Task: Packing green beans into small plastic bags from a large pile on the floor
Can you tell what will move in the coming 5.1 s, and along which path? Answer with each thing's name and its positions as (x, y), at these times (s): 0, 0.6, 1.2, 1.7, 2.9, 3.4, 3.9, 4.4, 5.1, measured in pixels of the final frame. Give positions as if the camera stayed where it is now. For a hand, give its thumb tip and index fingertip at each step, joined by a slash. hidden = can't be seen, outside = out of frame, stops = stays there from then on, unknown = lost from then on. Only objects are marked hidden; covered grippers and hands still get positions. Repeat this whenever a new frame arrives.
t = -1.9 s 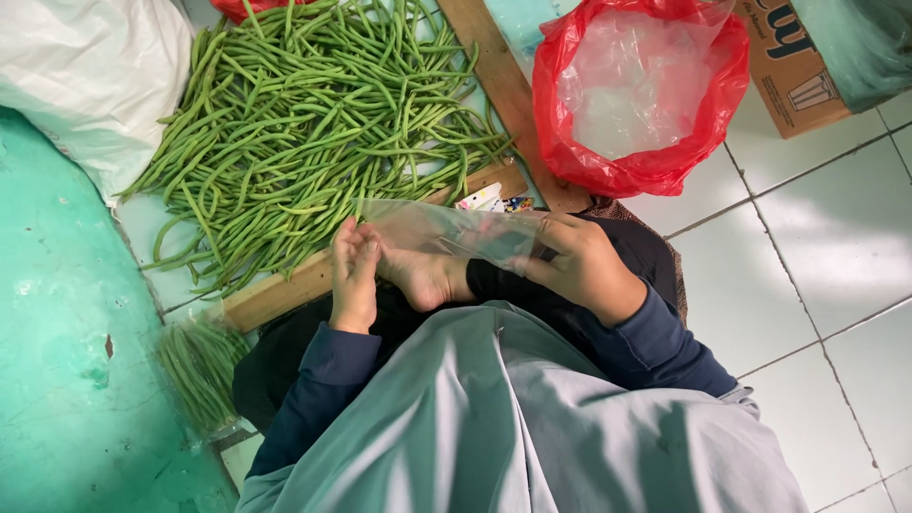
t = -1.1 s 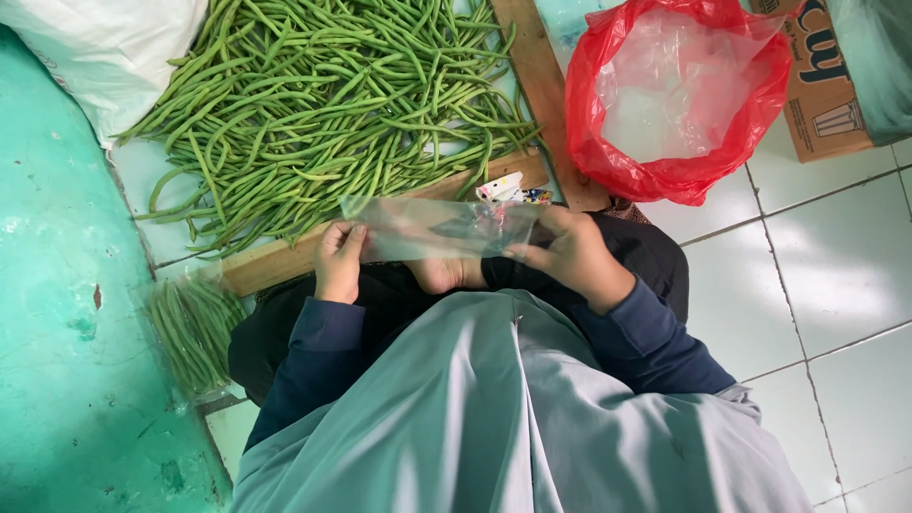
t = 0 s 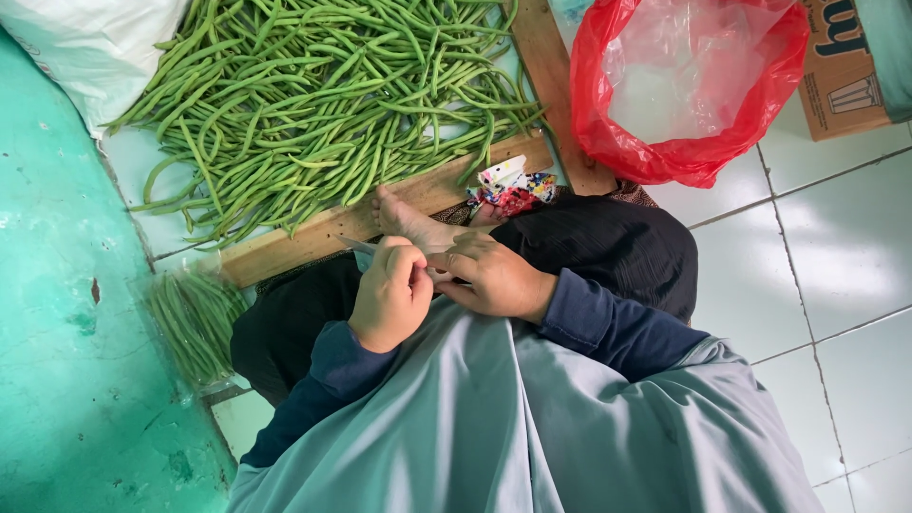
small clear plastic bag: (406, 262) (405, 244) (163, 146) (170, 129) (190, 143) (200, 135) (225, 144) (349, 235) (375, 223)
green bean: hidden hidden hidden hidden (223, 144) (209, 139) (234, 148) (356, 247) (374, 239)
pair of green beans: hidden hidden hidden hidden hidden hidden hidden (450, 117) (430, 198)
left hand: (417, 264)/(418, 264) (380, 251)/(402, 233) (129, 179)/(112, 141) (145, 159)/(137, 126) (194, 157)/(194, 126) (204, 153)/(205, 114) (227, 154)/(230, 121) (320, 233)/(336, 201) (347, 218)/(365, 186)
right hand: (433, 285)/(427, 258) (440, 266)/(432, 257) (424, 118)/(419, 109) (326, 53)/(330, 36) (261, 162)/(240, 147) (292, 19)/outside (359, 63)/(361, 54) (479, 117)/(482, 103) (507, 189)/(527, 175)

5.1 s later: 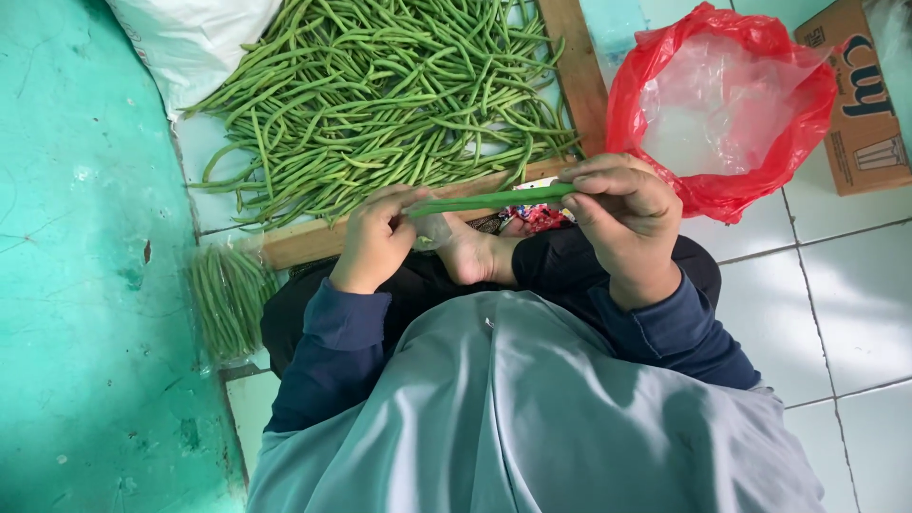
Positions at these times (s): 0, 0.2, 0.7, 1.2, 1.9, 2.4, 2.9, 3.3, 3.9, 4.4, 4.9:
small clear plastic bag: (428, 225) (426, 231) (411, 246) (405, 252) (392, 237) (400, 243) (417, 243) (442, 230) (433, 231) (397, 201) (411, 202)
green bean: (425, 239) (420, 245) (410, 254) hidden hidden hidden hidden hidden hidden hidden hidden
pair of green beans: (492, 200) (481, 212) (449, 239) (405, 247) hidden hidden hidden hidden hidden hidden hidden
long curved green bean: hidden hidden hidden hidden hidden hidden hidden (577, 144) (477, 225) (406, 206) hidden
left hand: (403, 218)/(425, 190) (397, 222)/(420, 192) (388, 231)/(415, 204) (386, 243)/(413, 224) (361, 243)/(385, 218) (373, 252)/(396, 228) (385, 252)/(409, 227) (412, 234)/(439, 210) (407, 224)/(432, 200) (367, 192)/(386, 160) (385, 207)/(401, 178)
right hand: (563, 199)/(583, 187) (538, 211)/(555, 204) (486, 233)/(474, 246) (466, 214)/(458, 205) (491, 206)/(490, 193) (439, 154)/(435, 124) (506, 156)/(506, 143) (644, 151)/(657, 142) (517, 236)/(521, 218) (536, 127)/(533, 120) (533, 125)/(530, 114)

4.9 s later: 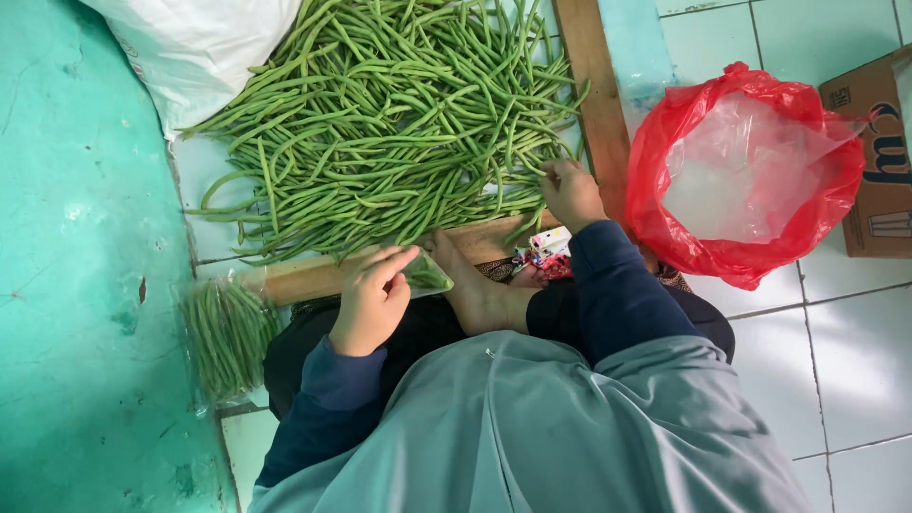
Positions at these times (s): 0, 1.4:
small clear plastic bag: (425, 272) (437, 325)
left hand: (397, 275)/(415, 248) (408, 318)/(432, 293)
right hand: (548, 174)/(545, 163) (496, 357)/(494, 351)

